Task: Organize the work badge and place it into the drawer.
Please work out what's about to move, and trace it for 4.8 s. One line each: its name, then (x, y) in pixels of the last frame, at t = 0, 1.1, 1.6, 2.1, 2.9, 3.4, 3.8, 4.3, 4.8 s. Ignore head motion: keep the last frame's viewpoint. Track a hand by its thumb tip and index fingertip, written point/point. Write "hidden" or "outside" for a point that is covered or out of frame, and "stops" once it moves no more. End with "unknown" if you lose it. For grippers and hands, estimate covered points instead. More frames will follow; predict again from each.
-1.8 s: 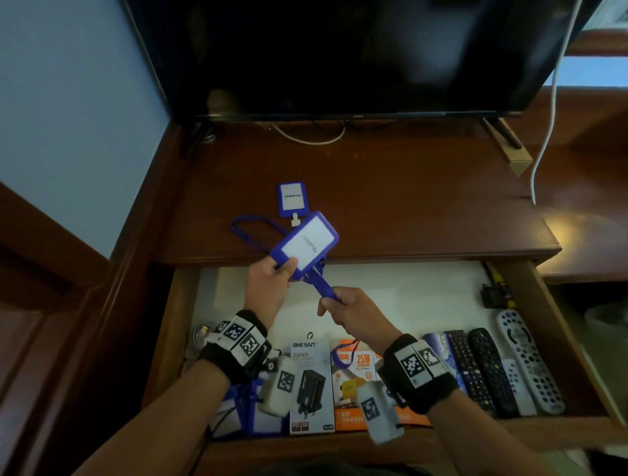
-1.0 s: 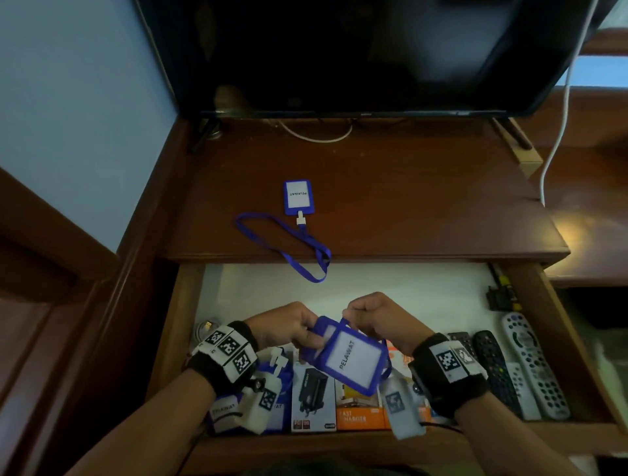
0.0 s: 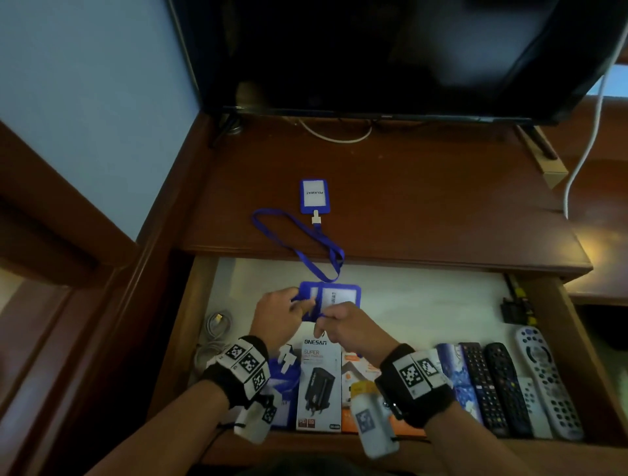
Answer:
blue work badge with lanyard: (331, 299) (289, 287) (254, 324) (253, 403) (270, 401) (280, 403) stops
blue work badge with lanyard: (314, 195) (314, 195) (314, 195) (314, 195) (321, 225) (348, 283) (363, 324) (328, 314) (316, 315)
left hand: (310, 299)/(300, 311) (276, 287)/(284, 285) (246, 324)/(251, 326) (269, 377)/(259, 374) (291, 378)/(281, 356) (325, 296)/(335, 269) (368, 342)/(382, 303) (336, 295)/(344, 292) (332, 293)/(339, 291)
right hand: (322, 323)/(320, 336) (301, 290)/(296, 300) (297, 283)/(288, 290) (298, 238)/(328, 217) (334, 264)/(338, 269) (364, 291)/(374, 292) (376, 309)/(386, 310) (388, 305)/(402, 302) (336, 300)/(334, 275)

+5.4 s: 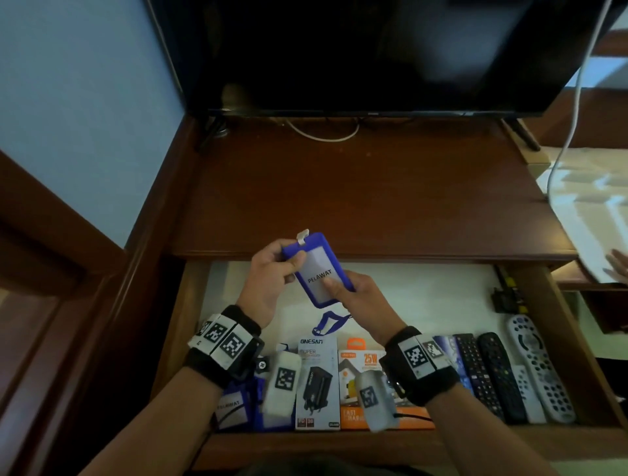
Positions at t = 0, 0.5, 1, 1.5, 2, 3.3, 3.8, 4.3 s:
blue work badge with lanyard: (318, 272) (324, 296) (324, 299) (295, 242) (324, 318) (321, 332) (302, 331) (230, 306)
left hand: (303, 256)/(306, 250) (305, 280)/(312, 268) (304, 295)/(306, 293) (283, 258)/(285, 256) (308, 316)/(304, 321) (306, 329)/(306, 330) (288, 323)/(295, 321) (246, 311)/(259, 301)
right hand: (324, 278)/(320, 285) (330, 298)/(335, 308) (327, 294)/(332, 299) (318, 293)/(313, 307) (324, 284)/(319, 295) (317, 308)/(322, 326) (310, 310)/(312, 329) (255, 316)/(261, 320)

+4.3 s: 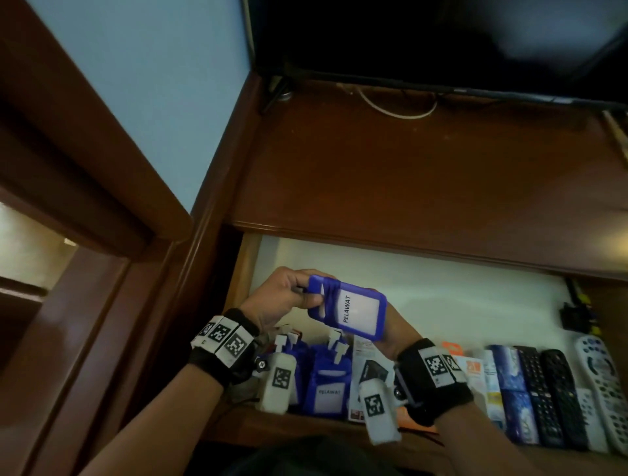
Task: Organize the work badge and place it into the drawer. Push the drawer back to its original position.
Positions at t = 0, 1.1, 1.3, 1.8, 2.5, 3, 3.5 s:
blue work badge with lanyard: (349, 308) (339, 425) (351, 431) (447, 429) (447, 429) (447, 429) hidden
wooden drawer: (417, 343) (417, 343) (417, 343) (423, 338) (423, 314) (415, 279) (407, 281)
left hand: (321, 299)/(334, 290) (291, 362)/(289, 370) (302, 369)/(295, 372) outside/(411, 427) (419, 428)/(415, 398) (414, 314)/(434, 244) (409, 264)/(435, 212)
right hand: (330, 306)/(336, 312) (458, 406)/(480, 422) (462, 412)/(494, 445) outside/(519, 453) (523, 443)/(511, 415) (501, 325)/(492, 259) (479, 273)/(476, 209)

